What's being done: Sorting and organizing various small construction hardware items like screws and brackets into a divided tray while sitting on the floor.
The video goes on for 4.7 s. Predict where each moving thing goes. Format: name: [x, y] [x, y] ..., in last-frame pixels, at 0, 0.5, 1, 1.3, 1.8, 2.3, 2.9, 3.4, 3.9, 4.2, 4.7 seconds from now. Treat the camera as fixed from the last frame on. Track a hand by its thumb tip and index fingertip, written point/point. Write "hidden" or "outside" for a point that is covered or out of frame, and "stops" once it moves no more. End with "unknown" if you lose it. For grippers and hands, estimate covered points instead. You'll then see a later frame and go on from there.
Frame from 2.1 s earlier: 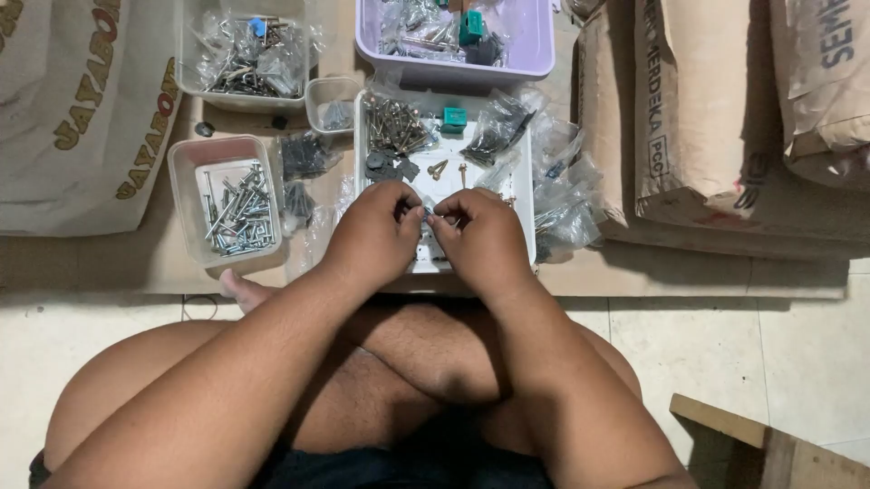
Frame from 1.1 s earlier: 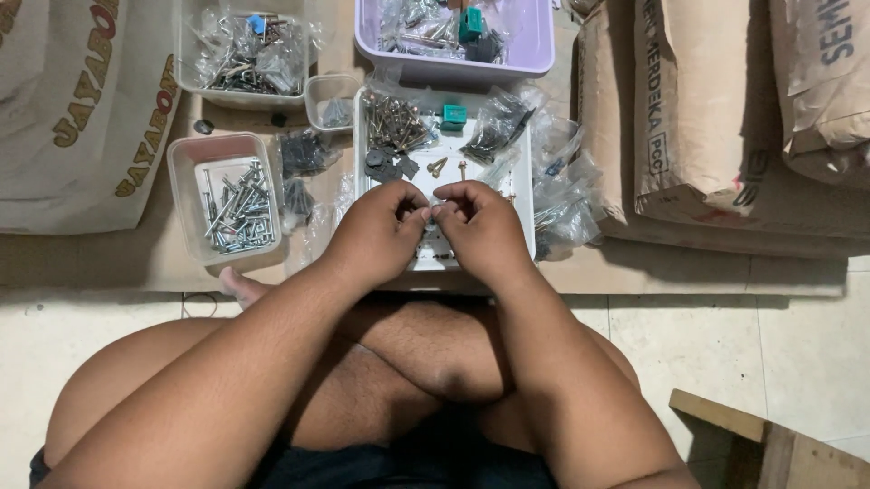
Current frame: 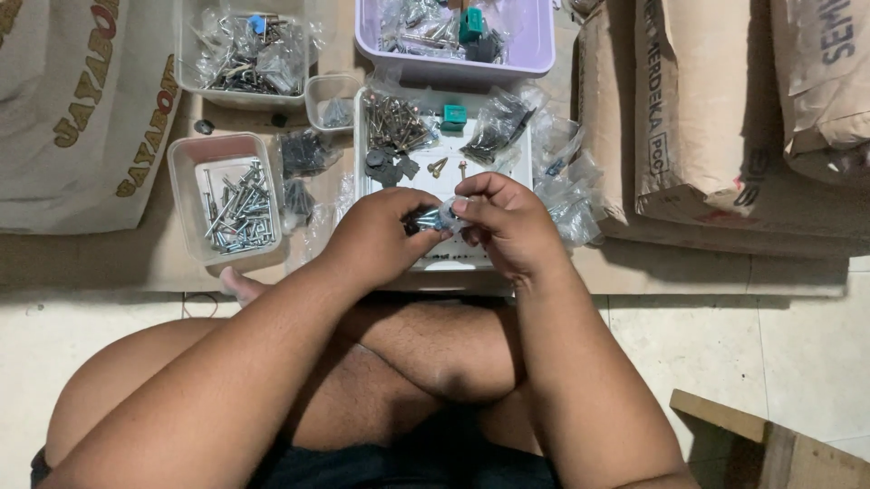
small clear plastic bag of silver-blue screws: [435, 217] [426, 211] [444, 201] [441, 202] [437, 202] [433, 219] [432, 224] [430, 225] [427, 229] [428, 220] [432, 219]
left hand: [431, 233]/[434, 207] [427, 227]/[420, 198] [425, 222]/[429, 194] [423, 222]/[426, 193] [427, 220]/[430, 193] [420, 216]/[429, 207] [418, 218]/[424, 210] [419, 219]/[424, 211] [415, 224]/[422, 218] [418, 212]/[424, 201] [415, 215]/[420, 208]
right hand: [456, 205]/[460, 191] [439, 218]/[445, 203] [481, 179]/[482, 176] [452, 197]/[470, 178] [457, 190]/[463, 187] [455, 221]/[449, 202] [446, 222]/[434, 204] [448, 221]/[440, 218] [443, 227]/[438, 218] [445, 213]/[443, 206] [446, 224]/[440, 207]

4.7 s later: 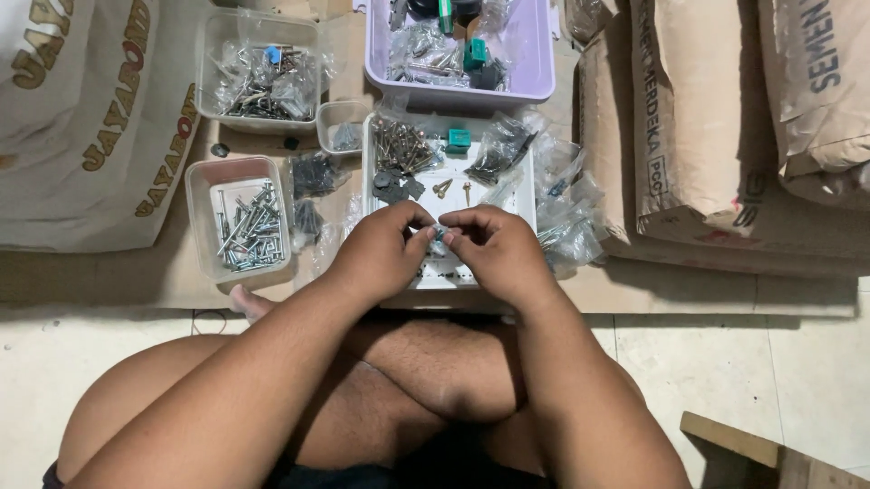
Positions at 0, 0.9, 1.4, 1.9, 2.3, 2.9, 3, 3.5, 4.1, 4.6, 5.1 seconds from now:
left hand: [421, 234]/[426, 228] [416, 240]/[414, 232] [420, 241]/[414, 238] [414, 242]/[413, 233] [418, 240]/[417, 232] [415, 240]/[414, 235] [415, 232]/[412, 232] [422, 224]/[413, 222] [433, 233]/[423, 206] [435, 242]/[438, 224] [421, 220]/[421, 211]

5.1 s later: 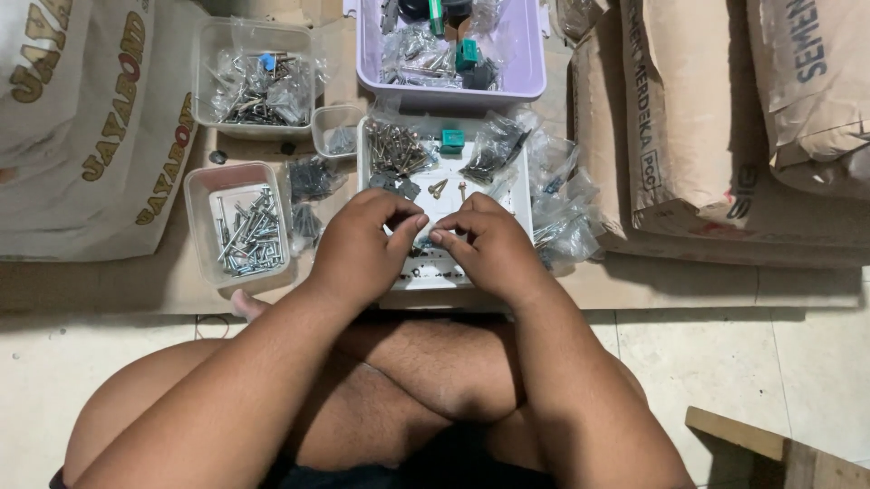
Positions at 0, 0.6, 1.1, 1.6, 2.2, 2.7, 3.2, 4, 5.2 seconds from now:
small clear plastic bag of silver-blue screws: [424, 240] [431, 230] [428, 229] [432, 222] [427, 241] [430, 251] [429, 247] [432, 248] [436, 221]
left hand: [414, 222]/[414, 213] [406, 223]/[415, 214] [404, 222]/[410, 208] [398, 213]/[396, 201] [418, 245]/[414, 233] [417, 238]/[413, 234] [417, 232]/[414, 227] [416, 245]/[421, 232] [407, 210]/[401, 193]
right hand: [443, 238]/[440, 229] [454, 229]/[448, 213] [452, 226]/[447, 222] [461, 217]/[455, 217] [429, 237]/[421, 225] [432, 239]/[431, 237] [435, 239]/[435, 242] [448, 245]/[451, 247] [459, 225]/[459, 229]

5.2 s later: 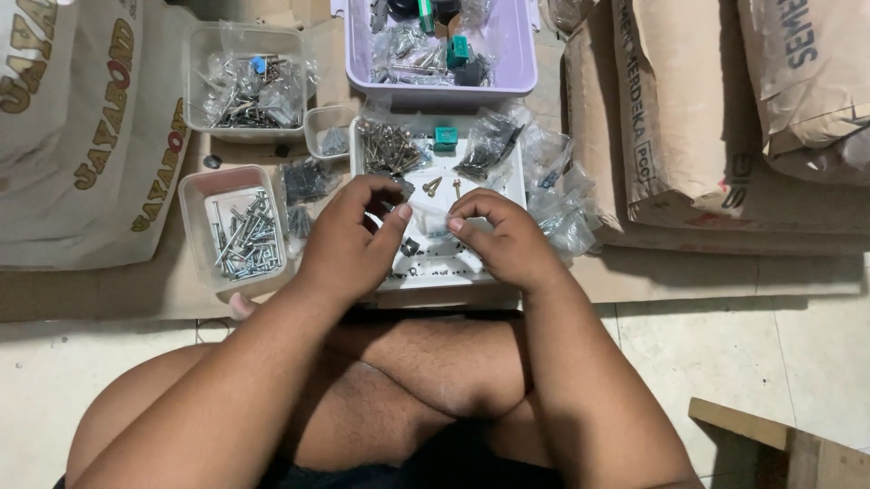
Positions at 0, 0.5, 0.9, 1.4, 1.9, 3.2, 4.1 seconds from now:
small clear plastic bag of silver-blue screws: [431, 221] [435, 224] [433, 223] [434, 221] [438, 223] [438, 228] [449, 224]
left hand: [401, 211]/[395, 194] [415, 226]/[415, 208] [395, 212]/[397, 204] [412, 232]/[413, 210] [410, 217]/[409, 216] [416, 241]/[422, 220] [422, 238]/[428, 215]
right hand: [454, 225]/[454, 229] [451, 216]/[450, 218] [454, 212]/[451, 213] [456, 214]/[453, 217] [457, 214]/[454, 219] [464, 209]/[475, 213] [499, 185]/[495, 196]

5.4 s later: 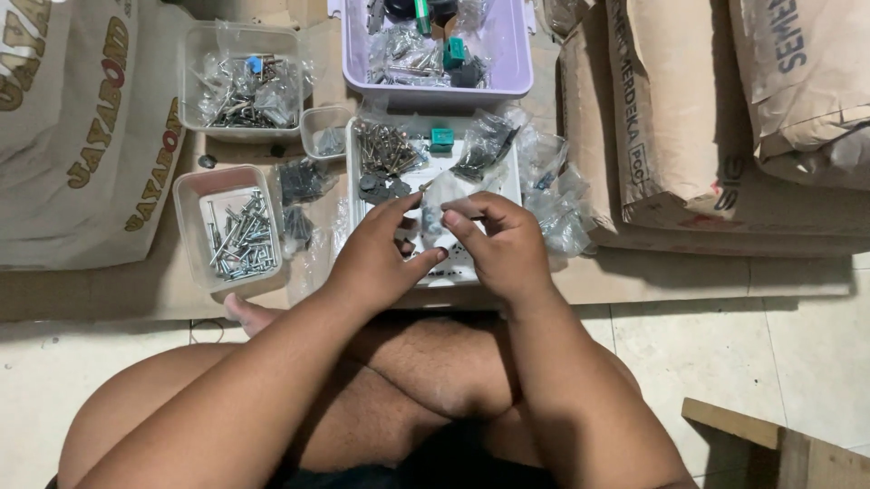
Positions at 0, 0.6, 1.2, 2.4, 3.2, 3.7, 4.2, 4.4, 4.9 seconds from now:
small clear plastic bag of silver-blue screws: [439, 215] [432, 218] [441, 229] [421, 243] [413, 255] [409, 225] [411, 230] [418, 235] [415, 238]
left hand: [436, 257]/[417, 201] [428, 241]/[427, 213] [434, 244]/[441, 235] [402, 221]/[415, 215] [410, 236]/[430, 210] [407, 236]/[417, 199] [411, 243]/[415, 211] [406, 243]/[414, 210] [418, 251]/[427, 227]
right hand: [446, 218]/[448, 211] [472, 200]/[474, 200] [456, 219]/[470, 212] [433, 242]/[420, 234] [427, 242]/[417, 234] [429, 238]/[421, 229] [436, 233]/[426, 223] [433, 247]/[428, 224] [438, 238]/[436, 227]

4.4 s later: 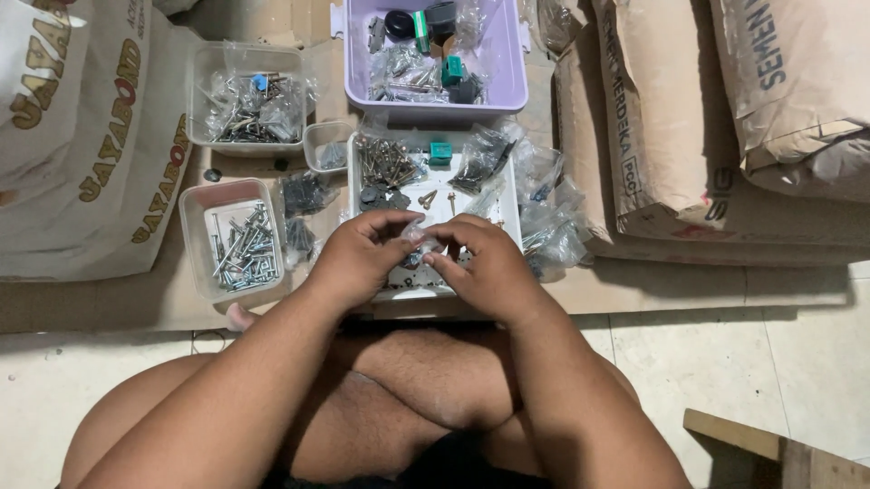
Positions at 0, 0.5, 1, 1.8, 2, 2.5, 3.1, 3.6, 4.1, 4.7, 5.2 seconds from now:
small clear plastic bag of silver-blue screws: [419, 242] [416, 244] [418, 246] [540, 184] [539, 188] [536, 193] [533, 184] [528, 199] stops
left hand: [408, 250]/[415, 219] [419, 258]/[427, 235] [423, 262]/[424, 229] [426, 256]/[433, 247] [426, 255]/[432, 246] [431, 260]/[435, 249] [432, 266]/[437, 255] [435, 268]/[437, 256] [380, 224]/[389, 203] [333, 200]/[339, 178] [317, 207]/[322, 190]
right hand: [434, 254]/[429, 231] [438, 245]/[436, 235] [445, 240]/[441, 233] [574, 172]/[579, 170] [579, 181]/[584, 184] [566, 200]/[575, 201] [555, 191]/[567, 195] [540, 191]/[552, 191] [467, 228]/[474, 215] [425, 240]/[425, 217] [342, 270]/[337, 242]

